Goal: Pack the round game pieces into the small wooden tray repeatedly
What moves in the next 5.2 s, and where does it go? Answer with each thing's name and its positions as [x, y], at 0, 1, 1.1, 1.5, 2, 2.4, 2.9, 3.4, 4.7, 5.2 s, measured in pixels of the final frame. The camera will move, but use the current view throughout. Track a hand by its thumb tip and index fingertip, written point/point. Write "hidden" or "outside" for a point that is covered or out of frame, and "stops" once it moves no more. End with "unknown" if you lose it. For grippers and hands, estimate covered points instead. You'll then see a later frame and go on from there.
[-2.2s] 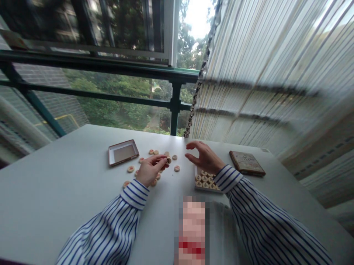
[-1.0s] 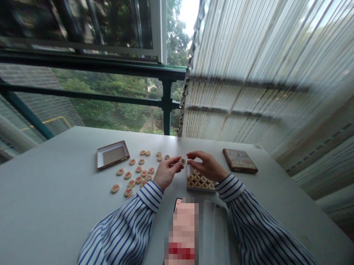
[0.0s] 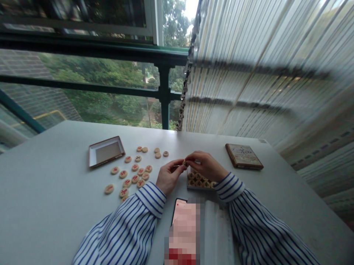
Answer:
round wooden chess piece with black character: [185, 163] [184, 162] [184, 162] [187, 161] [190, 161] [191, 162] [191, 166] stops
left hand: [186, 166]/[185, 160] [185, 165]/[185, 160] [185, 164]/[185, 160] [184, 166]/[184, 162] [186, 173]/[190, 166] stops
right hand: [188, 163]/[185, 162] [186, 168]/[184, 162] [186, 168]/[184, 162] [190, 166]/[187, 161] [193, 165]/[191, 161] [193, 165]/[192, 162] [193, 167]/[192, 164] [191, 168]/[191, 166] [193, 168]/[190, 168] [194, 169]/[189, 169]

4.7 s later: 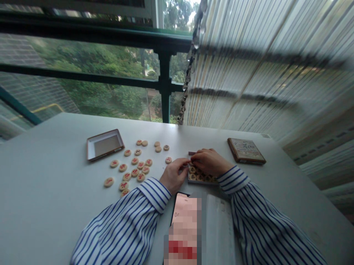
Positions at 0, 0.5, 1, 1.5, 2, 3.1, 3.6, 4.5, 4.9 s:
left hand: [187, 169]/[192, 162] [187, 169]/[192, 162] [187, 169]/[192, 162] [187, 168]/[192, 162] [187, 169]/[192, 162] [156, 147]/[155, 141] [133, 149]/[135, 143] [140, 151]/[140, 147] [140, 150]/[141, 148]
right hand: [194, 162]/[191, 162] [194, 163]/[190, 163] [195, 162]/[191, 160] [196, 163]/[191, 161] [195, 165]/[191, 163] [205, 148]/[200, 146] [184, 150]/[181, 150] [153, 150]/[152, 151] [155, 150]/[157, 152]

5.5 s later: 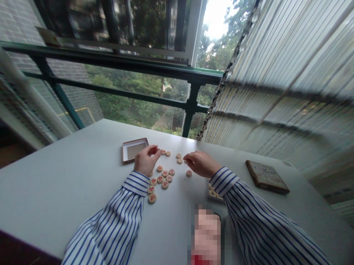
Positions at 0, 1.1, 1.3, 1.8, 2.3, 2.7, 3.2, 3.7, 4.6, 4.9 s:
left hand: [162, 150]/[159, 147] [202, 169]/[199, 162] [207, 169]/[203, 163] [213, 171]/[211, 163] [215, 171]/[213, 163] [214, 172]/[213, 165] [210, 169]/[210, 167] [211, 170]/[209, 168] [211, 169]/[209, 166] [207, 169]/[206, 166]
right hand: [188, 162]/[185, 162] [219, 171]/[213, 167] [222, 170]/[215, 166] [224, 168]/[218, 166] [217, 167]/[213, 167] [214, 168]/[210, 168] [215, 169]/[210, 169] [215, 168]/[211, 168] [213, 171]/[210, 168] [214, 172]/[214, 171]

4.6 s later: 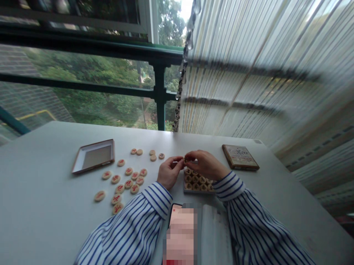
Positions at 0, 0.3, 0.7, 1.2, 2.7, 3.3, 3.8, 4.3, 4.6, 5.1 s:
left hand: [184, 161]/[184, 158] [181, 162]/[182, 158] [182, 165]/[184, 161] [182, 165]/[184, 162] [182, 166]/[185, 163] [182, 166]/[184, 163] [182, 166]/[185, 163] [182, 166]/[184, 163] [181, 164]/[183, 161] [170, 153]/[169, 149]
right hand: [187, 163]/[185, 160] [189, 163]/[190, 162] [189, 165]/[193, 164] [190, 166]/[193, 164] [191, 166]/[194, 166] [190, 165]/[192, 166] [190, 165]/[189, 166] [190, 166]/[190, 166] [193, 161]/[193, 160] [197, 157]/[196, 159]

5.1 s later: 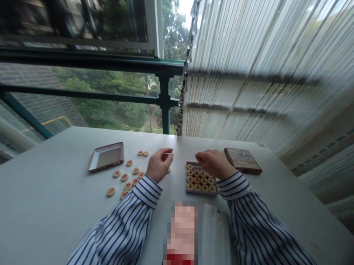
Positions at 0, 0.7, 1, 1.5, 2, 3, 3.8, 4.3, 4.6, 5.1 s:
round wooden chess piece with black character: [166, 158] [166, 158] [166, 158] [166, 158] [166, 156] [170, 155] [181, 160] [190, 164] stops
left hand: [173, 154]/[172, 151] [146, 148]/[148, 144] [141, 150]/[144, 146] [148, 153]/[152, 148] [142, 143]/[143, 139] [154, 145]/[156, 141] [181, 158]/[183, 159] [190, 163]/[191, 162] stops
right hand: [198, 159]/[198, 160] [191, 148]/[190, 148] [172, 153]/[172, 152] [164, 160]/[164, 156] [164, 159]/[166, 158] [172, 159]/[170, 154] [182, 166]/[180, 161] [199, 165]/[196, 157] [201, 162]/[197, 159] [194, 163]/[191, 162]

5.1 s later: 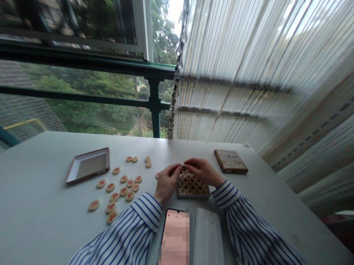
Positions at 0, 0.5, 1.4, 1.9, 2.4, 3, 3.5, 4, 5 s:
round wooden chess piece with black character: [183, 166] [182, 167] [181, 165] [182, 166] [182, 167] [187, 165] [190, 168] [189, 169] [188, 171]
right hand: [186, 166]/[183, 166] [186, 168]/[182, 167] [186, 168]/[183, 164] [183, 171]/[180, 167] [183, 171]/[181, 165] [188, 168]/[187, 164] [190, 171]/[190, 167] [190, 171]/[191, 170] [191, 171]/[191, 170]

